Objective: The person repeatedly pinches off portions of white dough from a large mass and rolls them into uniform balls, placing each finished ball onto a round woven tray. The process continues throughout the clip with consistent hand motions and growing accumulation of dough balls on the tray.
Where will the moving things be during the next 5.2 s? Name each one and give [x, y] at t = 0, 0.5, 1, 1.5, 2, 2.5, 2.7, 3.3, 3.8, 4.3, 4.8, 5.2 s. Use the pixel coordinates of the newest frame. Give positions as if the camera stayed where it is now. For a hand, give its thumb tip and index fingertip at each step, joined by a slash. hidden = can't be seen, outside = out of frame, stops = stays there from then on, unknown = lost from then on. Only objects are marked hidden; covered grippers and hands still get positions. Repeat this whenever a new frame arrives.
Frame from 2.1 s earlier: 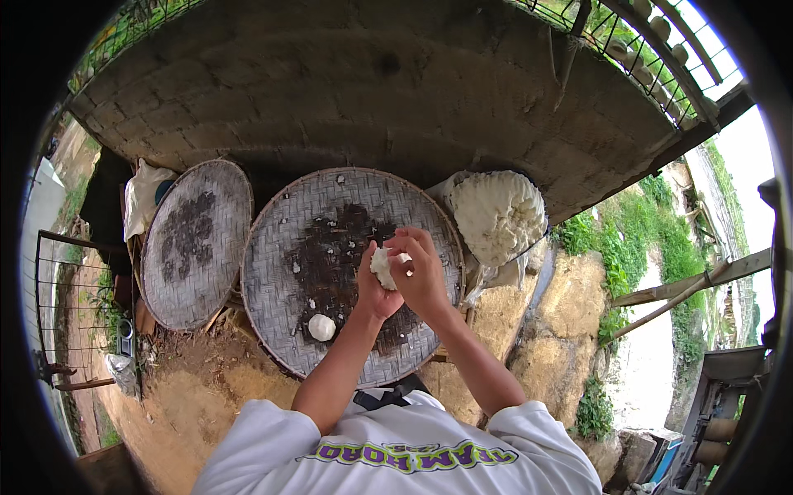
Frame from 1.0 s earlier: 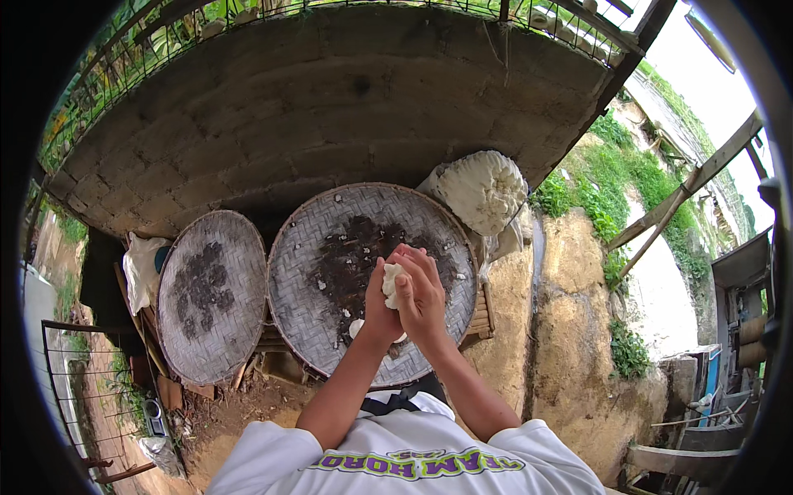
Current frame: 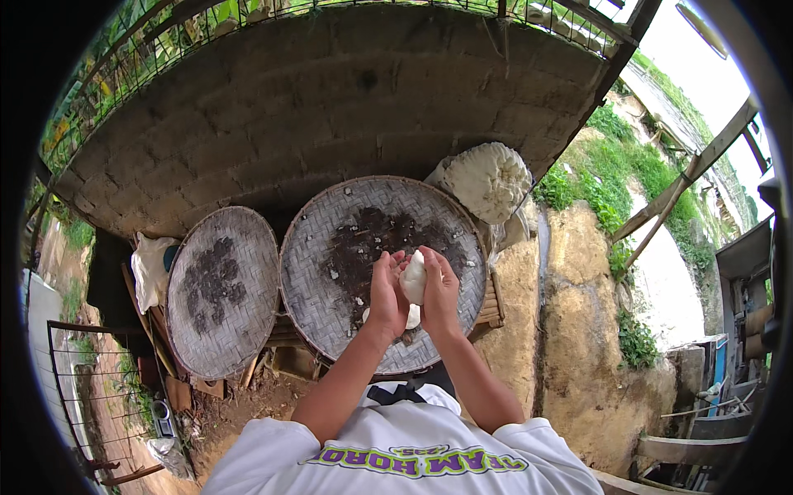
white dough ball: [414, 278] [405, 287] [409, 297] [416, 297] [417, 307] [413, 294] [426, 280] [412, 297] [426, 287] [407, 309] [408, 307] [416, 310]
left hand: [383, 254]/[407, 251] [366, 257]/[398, 254] [380, 256]/[420, 256] [377, 251]/[413, 248] [362, 255]/[397, 243] [386, 246]/[419, 244] [368, 250]/[398, 241] [393, 248]/[423, 251] [378, 254]/[419, 252] [380, 274]/[413, 271] [385, 272]/[413, 281] [389, 282]/[415, 291]
right hand: [427, 258]/[413, 254] [430, 262]/[421, 250] [439, 287]/[421, 260] [448, 270]/[418, 263] [453, 290]/[422, 282] [432, 268]/[417, 252] [450, 259]/[429, 249] [428, 275]/[409, 264] [465, 264]/[425, 260] [442, 271]/[410, 270] [412, 292]/[408, 279] [404, 324]/[421, 293]

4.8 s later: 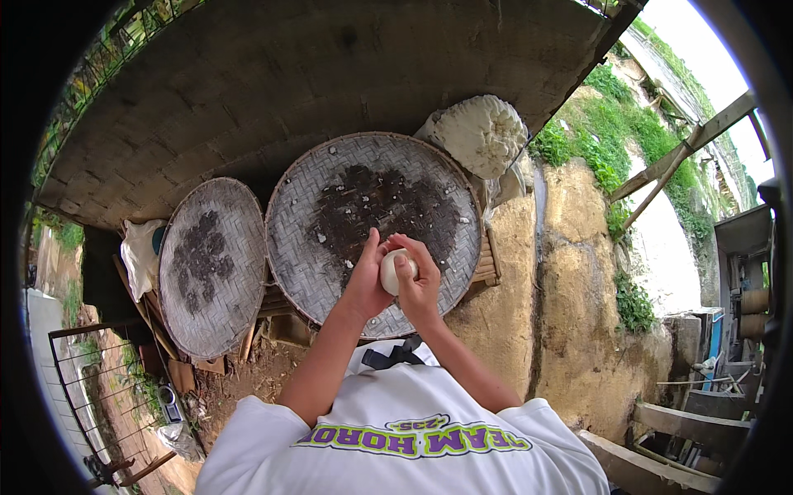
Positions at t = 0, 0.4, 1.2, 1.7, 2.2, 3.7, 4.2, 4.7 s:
white dough ball: [396, 271] [405, 273] [423, 262] stops
white dough ball: hidden hidden hidden hidden hidden [443, 188] [452, 166] [449, 154]
left hand: [371, 233]/[402, 242] [377, 244]/[405, 252] [317, 306]/[328, 310] [336, 296]/[345, 300] [357, 296]/[366, 301] [431, 175]/[439, 172] [439, 152]/[451, 148] [428, 145]/[444, 142]
right hand: [400, 255]/[395, 241] [394, 288]/[411, 254] [417, 277]/[423, 253] [481, 185]/[496, 167] [483, 166]/[493, 145] [469, 143]/[468, 131] [510, 113]/[501, 116] [464, 136]/[461, 128]

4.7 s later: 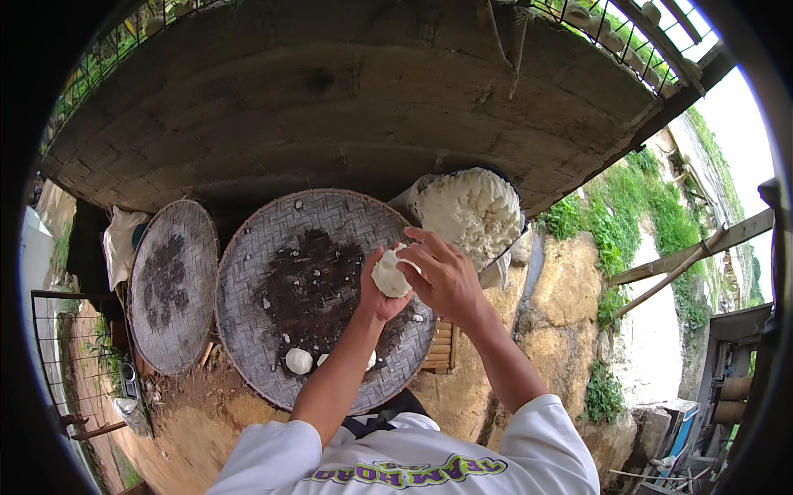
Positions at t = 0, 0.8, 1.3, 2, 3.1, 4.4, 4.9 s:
white dough ball: [392, 275] [356, 315] [325, 362] [290, 376] [298, 357] [299, 368] [301, 361]
left hand: [380, 246]/[399, 246] [314, 287]/[328, 281] [352, 427]/[372, 406] [266, 334]/[305, 334] [281, 324]/[310, 325] [272, 314]/[305, 320] [266, 326]/[297, 323]
right hand: [406, 267]/[406, 255] [376, 294]/[368, 280] [365, 343]/[337, 326] [284, 384]/[288, 345] [289, 356]/[289, 336] [288, 361]/[282, 346] [318, 355]/[304, 335]

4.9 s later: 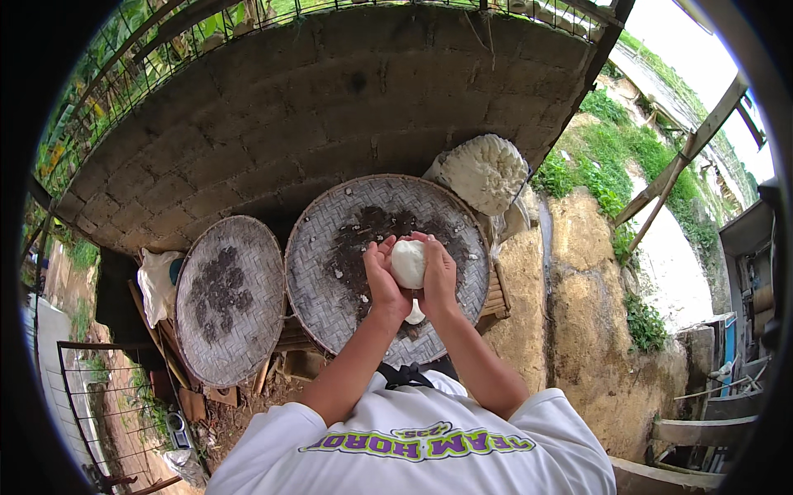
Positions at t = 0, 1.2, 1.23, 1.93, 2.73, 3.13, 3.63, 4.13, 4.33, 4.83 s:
white dough ball: [409, 262] [405, 283] [402, 286] [413, 283] [367, 308] [382, 293] [425, 296] [451, 283] stops
left hand: [373, 242]/[399, 233] [381, 254]/[415, 248] [382, 254]/[416, 249] [378, 259]/[402, 253] [342, 287]/[371, 282] [364, 271]/[388, 273] [412, 278]/[417, 280] [441, 274]/[441, 276] [447, 281]/[442, 279] [444, 322]/[438, 294]
right hand: [427, 241]/[409, 237] [422, 258]/[407, 252] [419, 261]/[408, 250] [428, 265]/[410, 261] [367, 289]/[364, 280] [379, 285]/[384, 268] [431, 286]/[428, 282] [457, 270]/[453, 274] [456, 274]/[455, 274] [457, 303]/[442, 277]

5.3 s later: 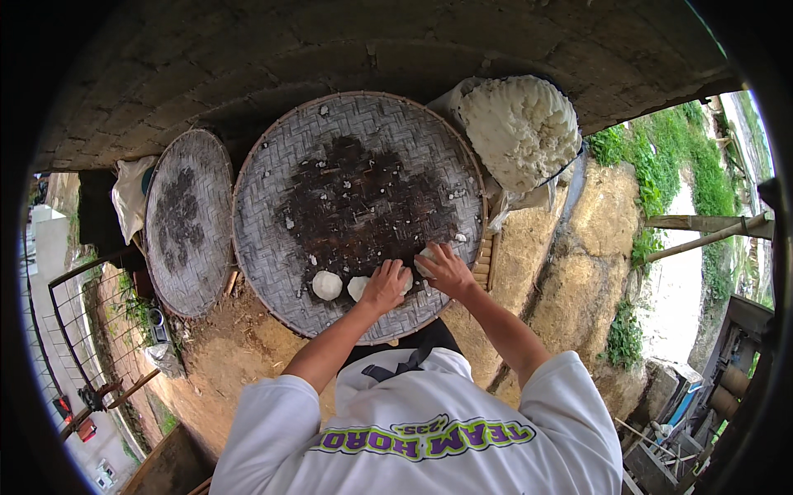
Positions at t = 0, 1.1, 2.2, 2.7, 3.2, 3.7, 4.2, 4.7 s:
white dough ball: hidden hidden hidden hidden hidden [470, 166] [321, 233] [318, 255]
left hand: [400, 298]/[406, 271] [420, 288]/[406, 254] [366, 280]/[351, 267] [346, 285]/[336, 276] [361, 266]/[353, 257] [412, 173]/[436, 169] [311, 205]/[331, 198] [299, 225]/[322, 225]
right hand: [432, 282]/[417, 257] [419, 263]/[430, 233] [509, 149]/[525, 123] [510, 163]/[516, 142] [543, 128]/[550, 122] [507, 145]/[472, 138] [316, 248]/[318, 217] [301, 303]/[307, 220]

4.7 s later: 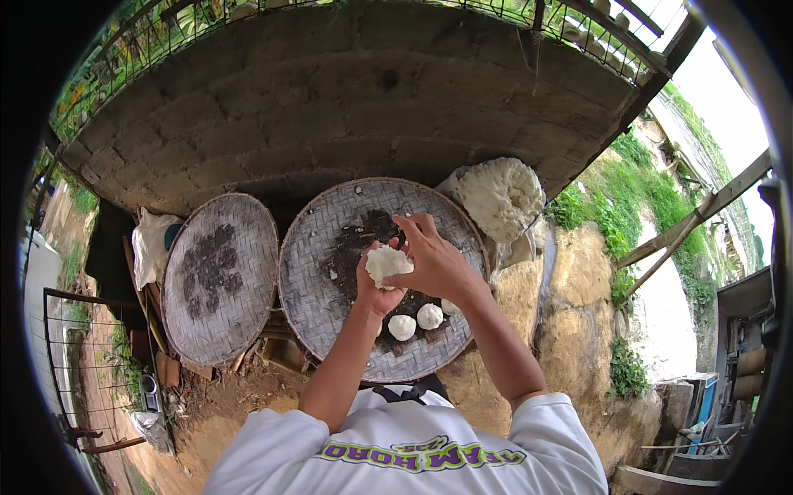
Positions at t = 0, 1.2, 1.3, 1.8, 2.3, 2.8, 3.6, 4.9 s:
white dough ball: [388, 266] [407, 285] [409, 280] [393, 296] [388, 297] [388, 310] [402, 285] [392, 296]
left hand: [374, 244]/[394, 241] [394, 275]/[401, 260] [374, 266]/[393, 253] [384, 262]/[413, 261] [386, 262]/[418, 267] [386, 273]/[426, 279] [369, 264]/[402, 264] [357, 266]/[389, 266]
right hand: [389, 284]/[398, 223] [427, 261]/[410, 258] [428, 266]/[413, 257] [405, 281]/[409, 262] [417, 323]/[413, 232] [410, 308]/[391, 258] [408, 269]/[405, 258] [411, 280]/[397, 270]

